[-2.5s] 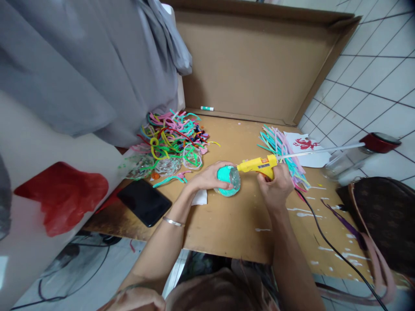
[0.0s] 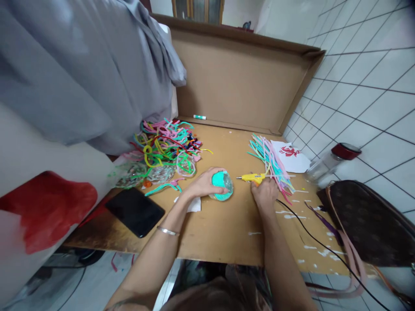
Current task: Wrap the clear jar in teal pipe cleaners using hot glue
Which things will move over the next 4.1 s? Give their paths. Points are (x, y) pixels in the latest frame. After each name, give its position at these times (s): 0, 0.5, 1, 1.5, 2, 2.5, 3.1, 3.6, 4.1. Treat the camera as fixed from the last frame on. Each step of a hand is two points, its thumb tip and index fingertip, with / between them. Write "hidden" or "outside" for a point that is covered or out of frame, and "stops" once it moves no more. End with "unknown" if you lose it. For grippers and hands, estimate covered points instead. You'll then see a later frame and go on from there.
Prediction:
left hand: (226, 192)/(226, 171) (225, 190)/(226, 172) (225, 191)/(225, 171) (225, 190)/(225, 171) (225, 190)/(225, 171) (225, 190)/(225, 171) (225, 190)/(226, 172) (225, 181)/(225, 171) (220, 178)/(224, 171)
right hand: (255, 182)/(265, 181) (226, 175)/(217, 168) (235, 177)/(231, 178) (236, 179)/(236, 183) (236, 181)/(227, 178) (235, 184)/(226, 182) (232, 185)/(225, 184) stops

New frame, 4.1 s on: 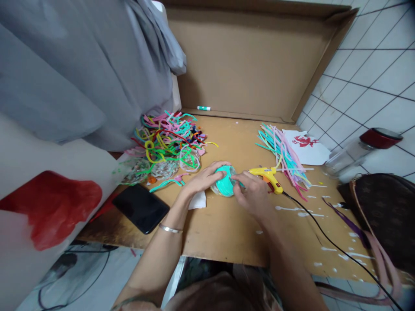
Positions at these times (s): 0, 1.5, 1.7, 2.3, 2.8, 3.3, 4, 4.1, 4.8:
left hand: (225, 174)/(230, 165) (228, 176)/(231, 166) (228, 176)/(231, 166) (228, 177)/(233, 167) (227, 177)/(232, 166) (228, 177)/(232, 166) (227, 177)/(231, 166) (226, 176)/(231, 166) (228, 191)/(231, 167)
right hand: (238, 183)/(230, 180) (236, 183)/(229, 181) (234, 184)/(228, 183) (241, 175)/(230, 167) (239, 177)/(227, 170) (242, 180)/(231, 170) (239, 182)/(226, 174) stops

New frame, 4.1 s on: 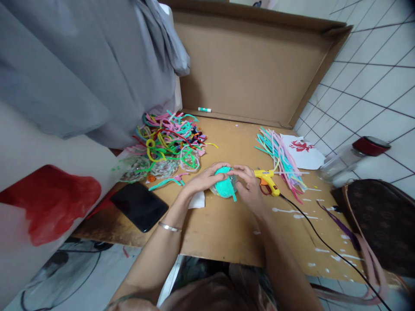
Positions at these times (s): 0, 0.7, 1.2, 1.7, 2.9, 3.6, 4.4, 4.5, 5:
clear jar wrapped in teal pipe cleaners: (224, 182) (225, 182) (225, 180) (225, 181) (227, 178) (226, 178) (224, 176) (221, 178) (220, 165)
yellow hot glue gun: (267, 178) (267, 178) (267, 178) (267, 178) (260, 175) (270, 166) (272, 164) (277, 164) (258, 172)
left hand: (226, 177)/(231, 167) (227, 191)/(230, 168) (229, 190)/(230, 164) (229, 189)/(230, 171) (229, 188)/(228, 164) (228, 186)/(226, 164) (218, 182)/(224, 159) (210, 182)/(223, 158) (209, 162)/(221, 149)
right hand: (238, 183)/(225, 175) (236, 184)/(226, 175) (237, 184)/(227, 174) (237, 183)/(227, 173) (257, 174)/(265, 173) (268, 173)/(277, 170) (267, 173)/(274, 173) (271, 172)/(275, 173) (256, 179)/(262, 177)

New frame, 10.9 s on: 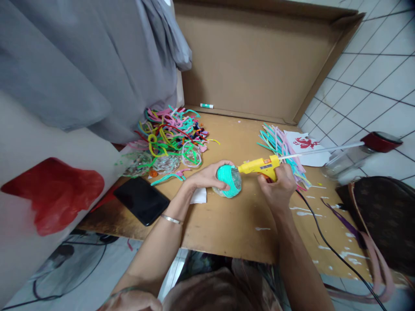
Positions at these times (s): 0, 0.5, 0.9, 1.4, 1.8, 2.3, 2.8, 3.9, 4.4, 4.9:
yellow hot glue gun: (261, 165) (260, 165) (261, 164) (262, 164) (259, 170) (258, 174) (273, 177) stops
right hand: (265, 174)/(268, 176) (264, 174)/(268, 177) (265, 173)/(268, 176) (262, 172)/(268, 175) (259, 177)/(266, 176) (258, 178)/(268, 177) (234, 174)/(229, 168) (242, 177)/(236, 177) (242, 181)/(235, 179) (239, 182)/(234, 181)

